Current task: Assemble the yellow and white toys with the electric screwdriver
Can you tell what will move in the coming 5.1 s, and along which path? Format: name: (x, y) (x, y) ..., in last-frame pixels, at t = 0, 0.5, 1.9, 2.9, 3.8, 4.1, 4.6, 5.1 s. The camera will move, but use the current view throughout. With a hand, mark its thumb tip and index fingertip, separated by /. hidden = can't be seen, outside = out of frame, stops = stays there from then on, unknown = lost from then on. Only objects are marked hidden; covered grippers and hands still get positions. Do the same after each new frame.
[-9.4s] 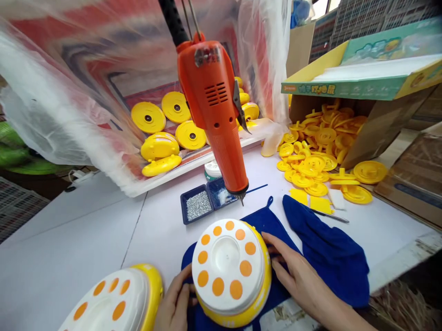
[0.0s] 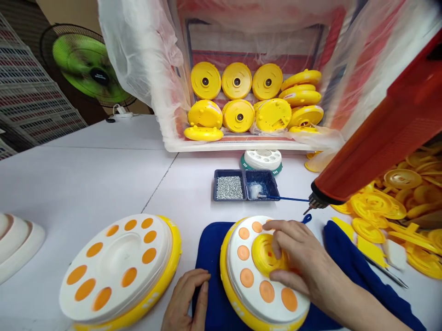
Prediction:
yellow and white round toy with orange dots: (264, 271) (264, 271) (264, 271) (268, 264) (275, 262) (275, 262) (275, 262) (270, 259)
left hand: (205, 286)/(210, 278) (205, 285)/(210, 278) (151, 293)/(154, 282) (234, 273)/(237, 253) (270, 261)/(260, 232) (265, 266)/(264, 235) (263, 268)/(263, 232) (244, 256)/(242, 221)
right hand: (270, 262)/(283, 261) (273, 267)/(286, 263) (314, 269)/(314, 270) (302, 257)/(306, 256) (322, 267)/(319, 276) (320, 268)/(317, 276) (326, 272)/(322, 279) unknown

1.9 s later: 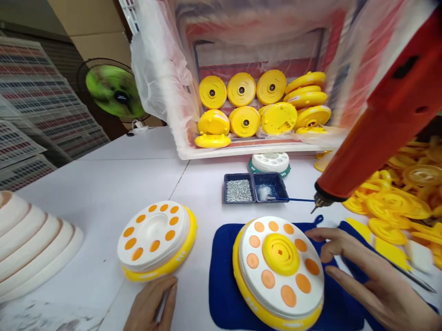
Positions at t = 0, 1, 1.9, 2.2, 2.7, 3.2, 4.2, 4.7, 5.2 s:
yellow and white round toy with orange dots: (278, 269) (280, 262) (286, 261) (286, 261) (286, 261) (281, 257) (277, 269) stops
left hand: (174, 287)/(176, 278) (247, 268)/(249, 250) (281, 259)/(270, 232) (276, 263)/(274, 234) (275, 266)/(273, 232) (255, 253)/(252, 220) (217, 278)/(218, 260) unknown
right hand: (325, 267)/(325, 267) (312, 254)/(315, 253) (336, 267)/(333, 275) (333, 268)/(331, 276) (339, 271)/(337, 279) unknown

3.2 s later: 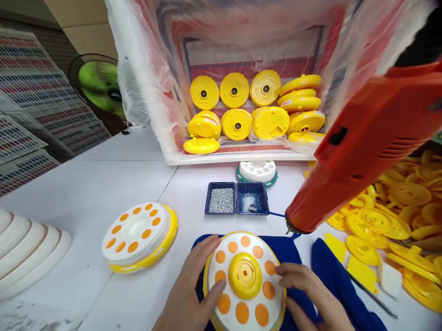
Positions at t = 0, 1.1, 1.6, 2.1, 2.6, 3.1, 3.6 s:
left hand: (219, 278)/(219, 245) (189, 292)/(192, 273) unknown

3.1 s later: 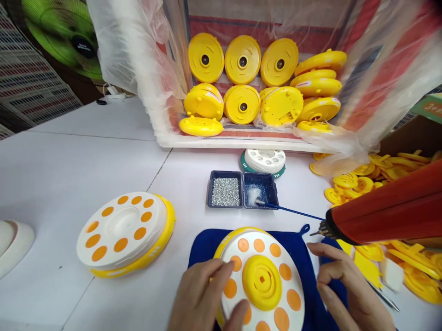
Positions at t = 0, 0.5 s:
right hand: (324, 280)/(325, 291) (336, 283)/(337, 291)

